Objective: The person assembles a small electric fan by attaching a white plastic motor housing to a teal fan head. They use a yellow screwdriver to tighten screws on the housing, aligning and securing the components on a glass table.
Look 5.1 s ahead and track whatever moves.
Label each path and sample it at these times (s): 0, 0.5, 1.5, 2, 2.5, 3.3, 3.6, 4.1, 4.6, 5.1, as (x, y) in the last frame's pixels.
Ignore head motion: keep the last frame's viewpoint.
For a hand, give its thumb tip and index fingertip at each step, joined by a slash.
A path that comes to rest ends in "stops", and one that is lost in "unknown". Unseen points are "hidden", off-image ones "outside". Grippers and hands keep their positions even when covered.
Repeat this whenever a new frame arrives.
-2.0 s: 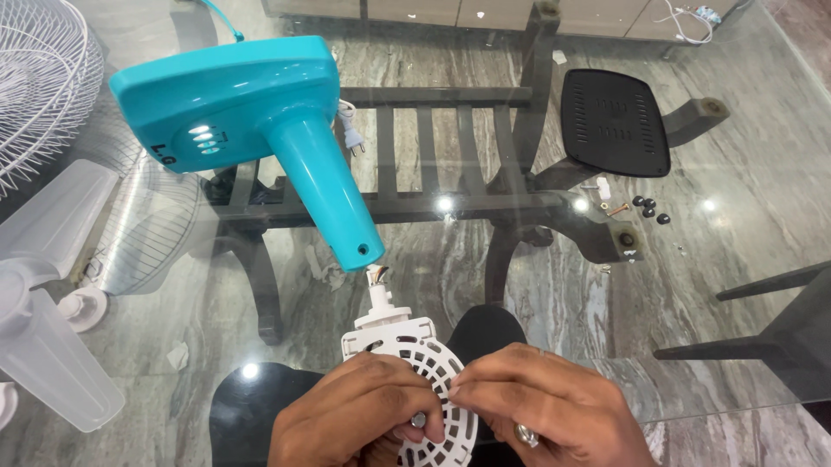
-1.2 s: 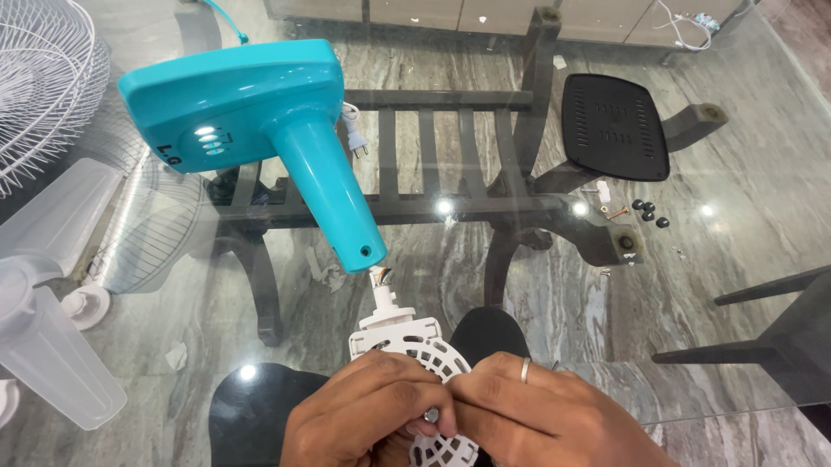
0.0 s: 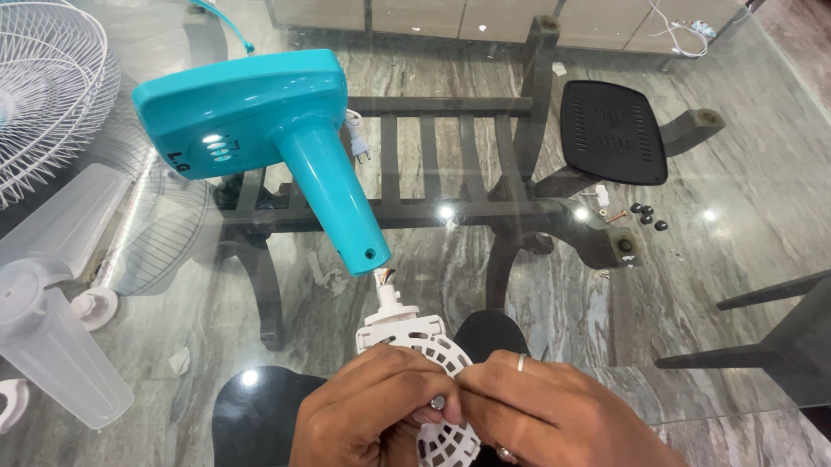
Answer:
white plastic motor housing: (423, 374) (403, 326) (386, 313) (392, 328) (398, 330) (396, 331) (395, 333) (390, 345) (388, 355) (388, 362)
yellow screwdriver: (505, 454) (462, 372) (471, 326) (479, 342) (482, 361) (471, 375) (472, 365) (492, 376) (492, 388) (495, 393)
left hand: (428, 400)/(443, 403) (384, 334)/(415, 317) (380, 308)/(398, 295) (389, 332)/(412, 321) (396, 336)/(417, 326) (387, 352)/(417, 331) (386, 358)/(417, 334) (389, 359)/(413, 350) (396, 379)/(412, 368) (406, 382)/(416, 372)
right hand: (475, 440)/(462, 406) (443, 367)/(434, 332) (427, 329)/(414, 307) (435, 344)/(428, 318) (436, 355)/(433, 324) (434, 364)/(440, 331) (425, 354)/(437, 331) (436, 365)/(441, 342) (447, 376)/(441, 348) (441, 392)/(435, 363)

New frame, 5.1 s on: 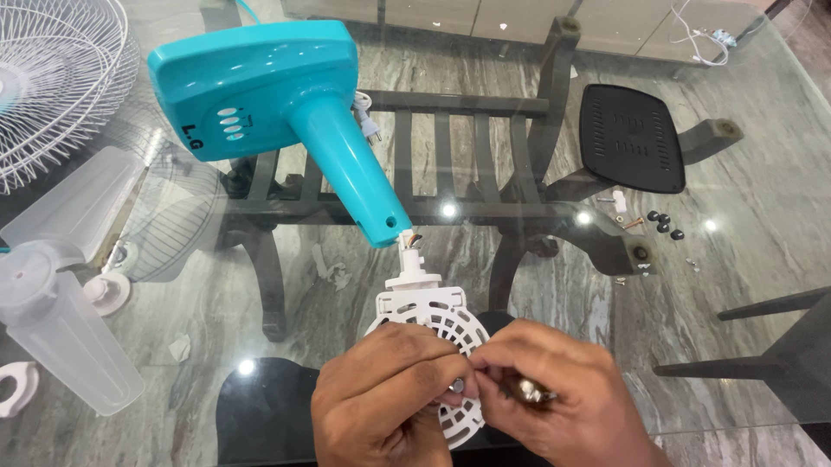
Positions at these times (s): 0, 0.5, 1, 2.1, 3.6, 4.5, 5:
yellow screwdriver: (530, 390) (534, 361) (535, 352) (569, 340) (575, 383) (520, 376) (528, 376)
left hand: (446, 377)/(461, 367) (445, 393)/(468, 378) (462, 389)/(472, 385) (432, 360)/(461, 360) (432, 379)/(469, 366) (431, 377)/(475, 352) (446, 370)/(481, 357)
right hand: (474, 388)/(469, 359) (467, 385)/(485, 385) (470, 372)/(488, 377) (540, 344)/(564, 314) (543, 395)/(608, 331) (542, 390)/(540, 361) (515, 408)/(525, 356)

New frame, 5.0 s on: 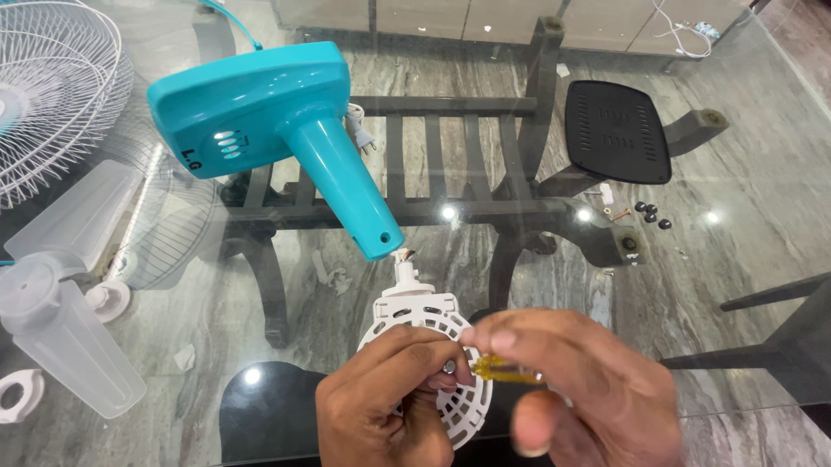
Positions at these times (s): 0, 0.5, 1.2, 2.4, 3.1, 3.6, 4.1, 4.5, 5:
yellow screwdriver: (503, 371) (526, 389) (520, 372) (524, 354) (503, 361) (510, 386) (504, 377) (525, 387) (525, 384)
right hand: (491, 404)/(497, 351) (488, 414)/(540, 344) (492, 380)/(529, 335) (529, 356)/(546, 310) (510, 362)/(522, 332) (477, 410)/(512, 359) (509, 429)/(535, 374) (507, 420)/(546, 354) (498, 412)/(546, 350)

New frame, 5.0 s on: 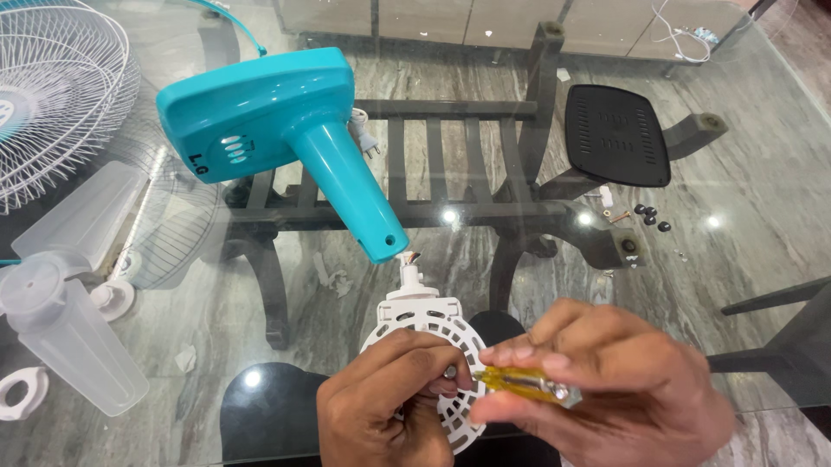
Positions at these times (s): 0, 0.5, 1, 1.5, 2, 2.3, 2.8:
yellow screwdriver: (523, 384) (518, 391) (497, 383) (477, 375) (484, 371) (492, 371) (516, 368)
left hand: (430, 374)/(462, 366) (429, 381)/(460, 371) (416, 383)/(450, 369) (424, 382)/(459, 368) (426, 383)/(459, 366) (432, 373)/(465, 362) (426, 366)/(455, 360)
right hand: (497, 412)/(544, 350) (485, 424)/(531, 366) (500, 451)/(499, 411) (502, 381)/(492, 363) (469, 387)/(493, 335) (498, 373)/(503, 335) (497, 397)/(545, 336)

